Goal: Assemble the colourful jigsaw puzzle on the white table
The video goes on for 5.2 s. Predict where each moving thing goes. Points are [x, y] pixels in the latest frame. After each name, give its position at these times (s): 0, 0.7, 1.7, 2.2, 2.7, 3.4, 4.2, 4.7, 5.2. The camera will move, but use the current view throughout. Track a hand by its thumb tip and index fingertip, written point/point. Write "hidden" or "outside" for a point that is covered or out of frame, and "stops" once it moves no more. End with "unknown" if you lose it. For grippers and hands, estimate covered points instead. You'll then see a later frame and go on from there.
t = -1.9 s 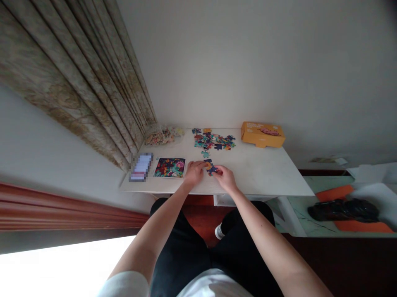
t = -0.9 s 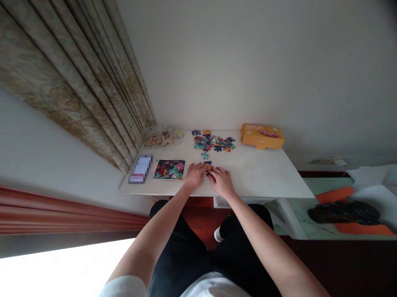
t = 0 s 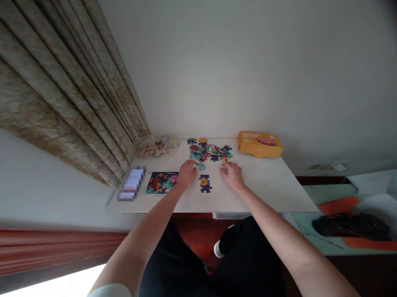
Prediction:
orange and blue puzzle piece: [203, 140] [203, 140] [203, 140] [202, 141] [209, 140] [219, 147] [224, 162] [221, 170] [226, 162]
left hand: [194, 169]/[198, 164] [199, 158]/[197, 151] [199, 159]/[200, 156] [195, 162]/[197, 160] [200, 149]/[199, 145] [193, 152]/[195, 151] [194, 167]/[200, 164] [198, 190]/[208, 187] [193, 159]/[196, 154]
right hand: [222, 169]/[221, 166] [212, 153]/[211, 146] [202, 143]/[205, 140] [202, 140]/[202, 141] [209, 139]/[212, 140] [218, 150]/[219, 146] [220, 161]/[223, 157] [221, 171]/[220, 168] [222, 164]/[223, 161]

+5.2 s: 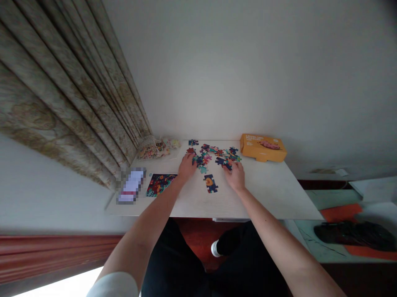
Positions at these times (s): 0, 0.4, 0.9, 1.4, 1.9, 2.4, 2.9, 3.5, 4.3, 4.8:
orange and blue puzzle piece: [229, 165] [229, 162] [229, 162] [229, 166] [228, 177] [213, 199] [212, 196] [215, 198] [213, 194] [212, 195]
red-brown puzzle piece: [190, 151] [191, 150] [191, 143] [199, 182] [198, 185] hidden hidden hidden hidden hidden
left hand: [194, 162]/[197, 156] [194, 153]/[193, 148] [194, 142]/[192, 139] [200, 181]/[201, 177] [195, 184]/[200, 181] [201, 193]/[209, 186] stops
right hand: [224, 167]/[226, 164] [208, 189]/[205, 178] [219, 173]/[216, 169] [226, 169]/[230, 163] [227, 175]/[229, 173] [215, 196]/[217, 196] [212, 201]/[211, 191] [215, 204]/[213, 193] [213, 200]/[212, 191] [214, 199]/[211, 194]

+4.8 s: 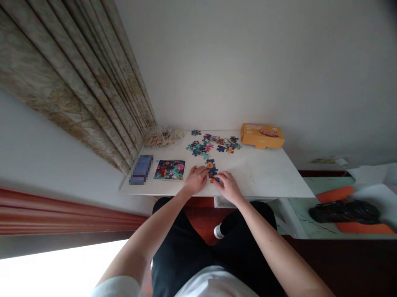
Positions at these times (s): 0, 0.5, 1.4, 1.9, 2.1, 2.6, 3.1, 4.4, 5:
left hand: [205, 176]/[211, 172] [206, 178]/[212, 174] [197, 177]/[202, 167] [206, 174]/[199, 168] [206, 174]/[198, 168] [201, 180]/[198, 170] [201, 182]/[199, 171] [200, 179]/[201, 174] [201, 178]/[202, 171]
right hand: [215, 181]/[212, 177] [210, 185]/[208, 178] [214, 178]/[212, 170] [217, 175]/[212, 170] [216, 174]/[212, 169] [216, 175]/[211, 169] [214, 176]/[210, 168] [215, 171]/[210, 166] [215, 172]/[210, 167]

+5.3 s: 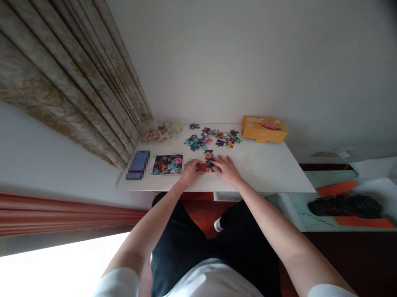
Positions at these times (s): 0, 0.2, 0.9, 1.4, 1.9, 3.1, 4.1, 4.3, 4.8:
red-brown puzzle piece: [202, 167] [203, 168] [200, 169] [200, 176] stops
left hand: [201, 172]/[202, 165] [203, 172]/[205, 166] [196, 174]/[198, 170] [196, 169]/[200, 167] [197, 145]/[193, 138] [196, 148]/[198, 147] [217, 136]/[219, 132] [216, 135]/[219, 131] [201, 155]/[205, 152]
right hand: [214, 167]/[208, 162] [213, 167]/[208, 162] [214, 167]/[208, 163] [215, 167]/[212, 165] [211, 170]/[209, 164] [228, 141]/[225, 137] [228, 144]/[229, 137] [230, 140]/[228, 139] [226, 140]/[227, 139]

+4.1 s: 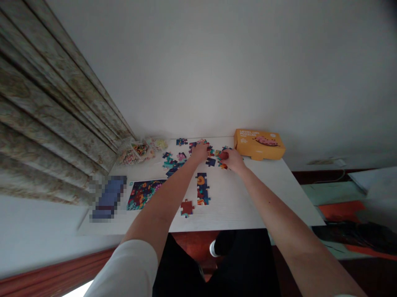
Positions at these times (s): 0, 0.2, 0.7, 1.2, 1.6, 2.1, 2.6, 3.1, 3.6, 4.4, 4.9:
red-brown puzzle piece: [224, 155] [226, 155] [220, 160] [193, 197] [185, 193] [190, 195] stops
left hand: [208, 152]/[210, 148] [206, 152]/[210, 148] [189, 180]/[194, 175] [194, 200]/[197, 185] [187, 194]/[190, 185] [193, 198]/[196, 189] [193, 197]/[198, 191] [180, 197]/[191, 190] [188, 221]/[193, 212] [194, 213]/[197, 206] [195, 212]/[199, 202]
right hand: [221, 161]/[222, 153] [222, 157]/[221, 155] [218, 160]/[219, 158] [195, 197]/[195, 189] [204, 194]/[201, 187] [204, 188]/[200, 180] [203, 189]/[200, 181] [205, 187]/[201, 180] [207, 186]/[205, 183] stops

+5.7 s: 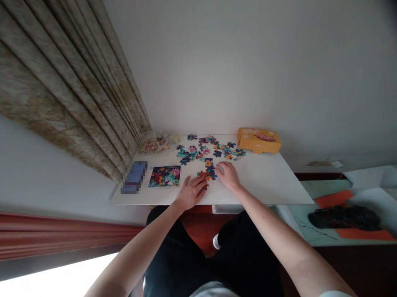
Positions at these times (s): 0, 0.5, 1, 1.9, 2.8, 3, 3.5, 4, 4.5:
dark multicoloured puzzle piece: [203, 144] [215, 144] [219, 146] [202, 171] [201, 171] [202, 170] hidden hidden hidden
left hand: [204, 191]/[208, 184] [205, 195]/[209, 188] [206, 195]/[209, 187] [207, 193]/[208, 184] [206, 191]/[207, 181] [207, 184]/[209, 174] [210, 180]/[212, 174] [207, 179]/[211, 176] [207, 179]/[211, 176]
right hand: [216, 166]/[215, 166] [214, 146]/[215, 142] [217, 149]/[218, 147] [204, 172]/[200, 170] [215, 177]/[211, 172] [216, 181]/[213, 176] [219, 175]/[216, 173] [228, 144]/[223, 141] [237, 165]/[234, 162]

